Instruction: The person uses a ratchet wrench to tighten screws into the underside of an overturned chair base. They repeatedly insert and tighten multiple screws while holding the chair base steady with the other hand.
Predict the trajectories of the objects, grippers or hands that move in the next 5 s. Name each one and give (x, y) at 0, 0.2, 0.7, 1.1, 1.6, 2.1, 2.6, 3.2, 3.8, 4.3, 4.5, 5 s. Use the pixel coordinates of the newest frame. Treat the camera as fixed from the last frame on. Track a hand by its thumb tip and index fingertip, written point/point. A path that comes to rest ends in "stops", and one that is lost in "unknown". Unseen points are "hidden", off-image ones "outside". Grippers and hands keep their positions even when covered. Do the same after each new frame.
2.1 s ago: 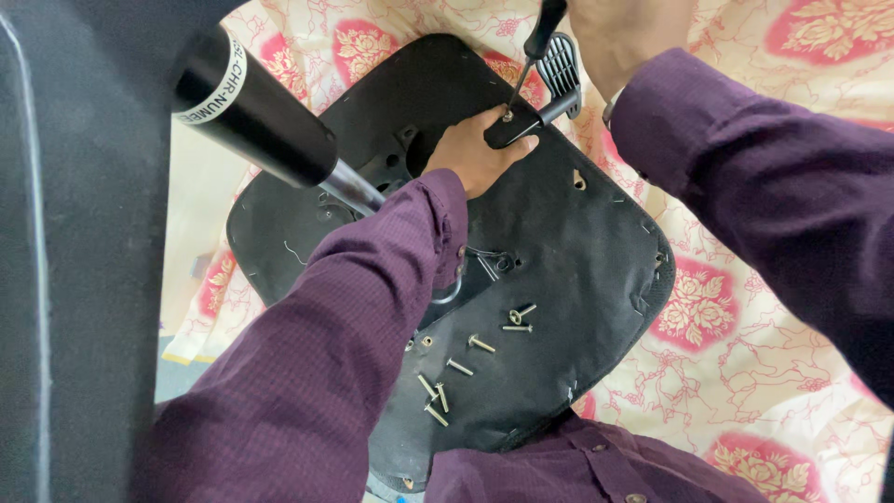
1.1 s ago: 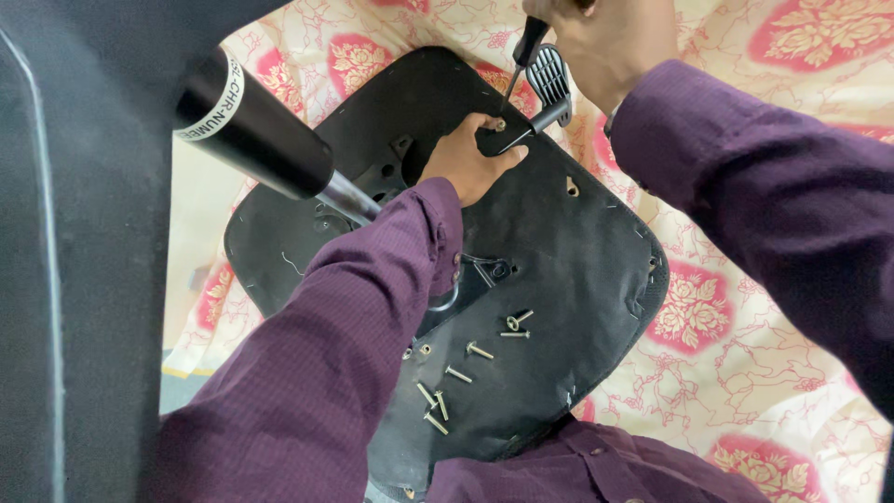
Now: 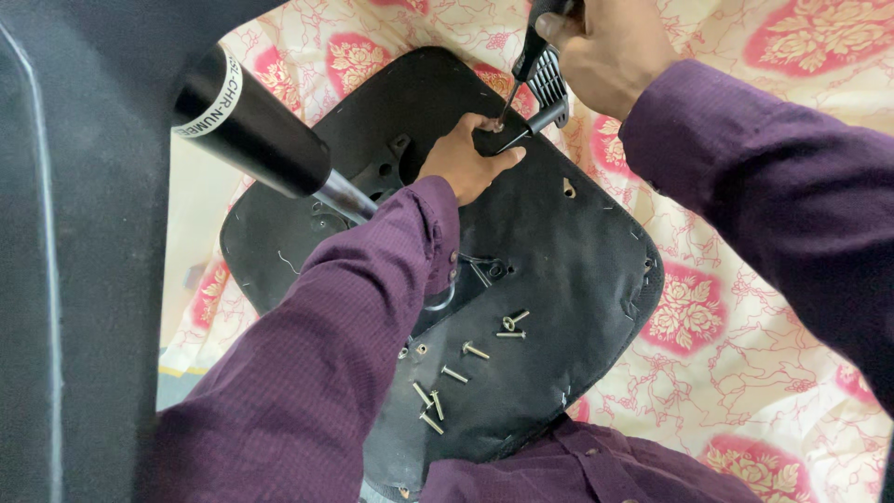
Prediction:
right hand: (543, 24)/(550, 15) (545, 22)/(551, 13) (514, 2)/(543, 8) (523, 5)/(538, 4) (519, 21)/outside (529, 22)/outside (535, 35)/outside (531, 19)/outside (531, 22)/outside (527, 29)/outside (505, 41)/outside (514, 17)/outside

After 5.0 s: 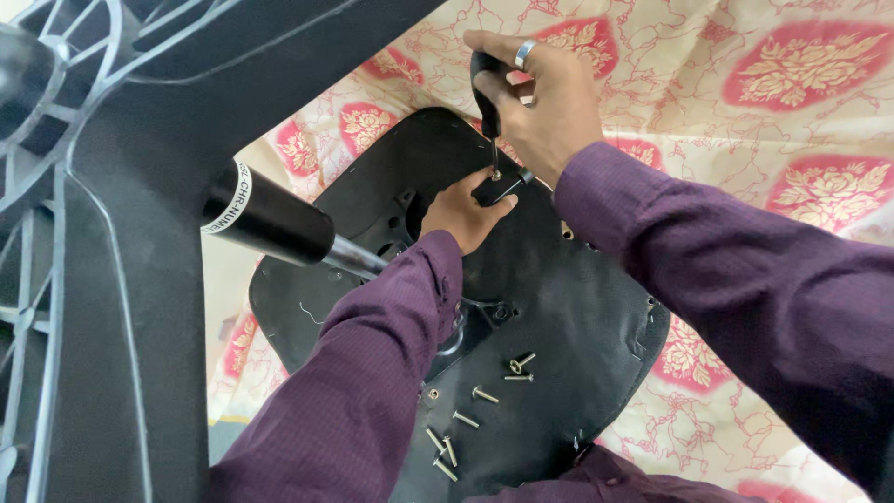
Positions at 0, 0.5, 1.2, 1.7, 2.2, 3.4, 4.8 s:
right hand: (484, 87)/(470, 42) (481, 79)/(469, 23) (455, 80)/(465, 39) (469, 70)/(460, 35) (483, 67)/(467, 25) (470, 73)/(458, 47) (479, 76)/(484, 43)

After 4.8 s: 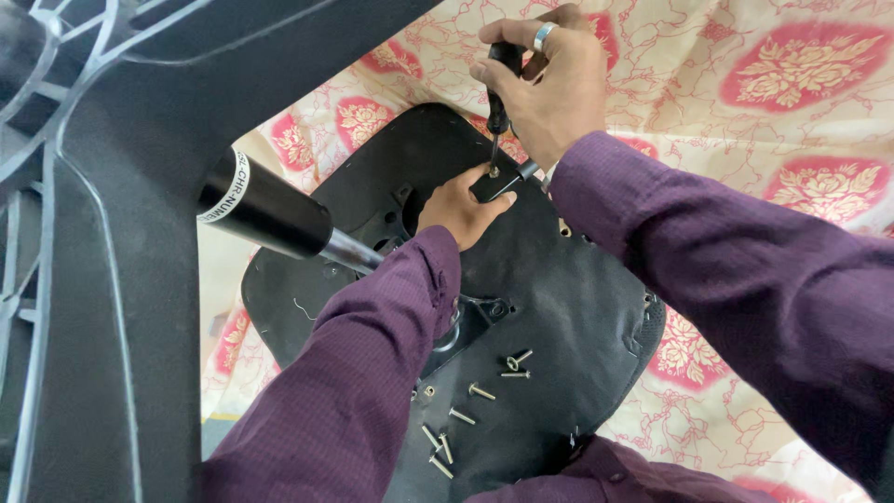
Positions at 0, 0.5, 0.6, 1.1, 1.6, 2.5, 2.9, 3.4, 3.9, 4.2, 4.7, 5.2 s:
black-handled screwdriver: (497, 117) (488, 118) (489, 119) (486, 119) (497, 108) (498, 108) (496, 111) (491, 121) (521, 107) (529, 107) (517, 116) (527, 114)
silver screw: (493, 172) (493, 171) (492, 171) (493, 174) (491, 172) (490, 172) (491, 173) (496, 168) (510, 164) stops
right hand: (481, 70)/(487, 36) (465, 77)/(478, 35) (463, 78)/(481, 42) (474, 79)/(462, 35) (499, 51)/(498, 21) (497, 49)/(503, 29) (492, 61)/(493, 18) (479, 87)/(480, 55) (525, 68)/(527, 24) (529, 66)/(539, 29) (513, 82)/(507, 37) (534, 73)/(529, 32)

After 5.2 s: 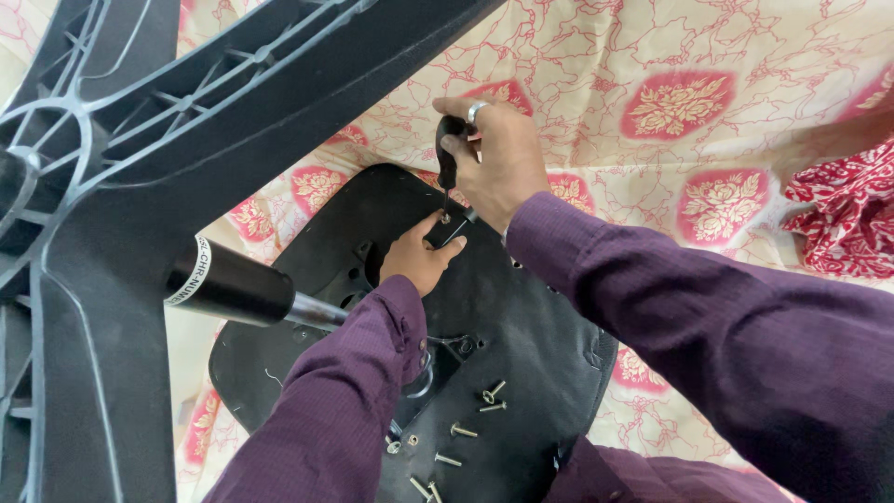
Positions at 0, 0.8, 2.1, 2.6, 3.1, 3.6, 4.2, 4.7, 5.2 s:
black-handled screwdriver: (447, 173) (451, 173) (437, 179) (448, 173) (445, 174) (440, 174) (446, 179) (484, 169) (490, 184)
left hand: (465, 242)/(443, 212) (463, 241)/(441, 212) (461, 241)/(440, 210) (462, 241)/(439, 212) (463, 242)/(440, 211) (464, 242)/(440, 210) (464, 241)/(441, 211) (456, 221)/(443, 217) (434, 215)/(448, 205)
right hand: (446, 139)/(435, 108) (442, 146)/(448, 116) (424, 158)/(422, 122) (448, 141)/(439, 114) (441, 143)/(434, 108) (430, 140)/(421, 108) (452, 155)/(430, 123) (493, 140)/(493, 119) (504, 163)/(509, 151)

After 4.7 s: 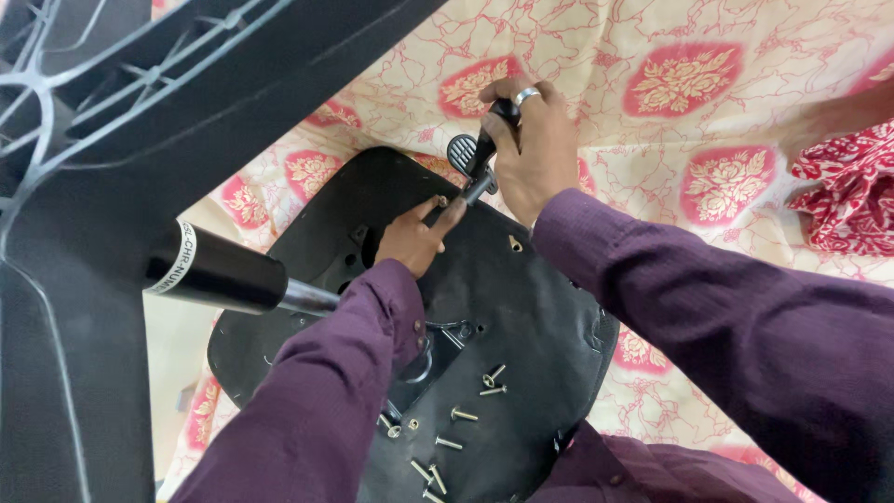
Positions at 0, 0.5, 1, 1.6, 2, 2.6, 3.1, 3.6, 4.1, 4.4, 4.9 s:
black-handled screwdriver: (482, 154) (488, 169) (482, 175) (481, 202) (489, 234) stops
left hand: (453, 209)/(439, 205) (430, 203)/(444, 193) (437, 206)/(429, 194) (435, 202)/(428, 197) (430, 204)/(425, 177) (433, 210)/(428, 205) stops
right hand: (491, 122)/(491, 100) (502, 147)/(507, 134) (506, 156)/(507, 146) (508, 199)/(528, 186) (518, 257)/(517, 235) (513, 268)/(513, 247) (512, 269)/(511, 248) (514, 267)/(513, 243) stops

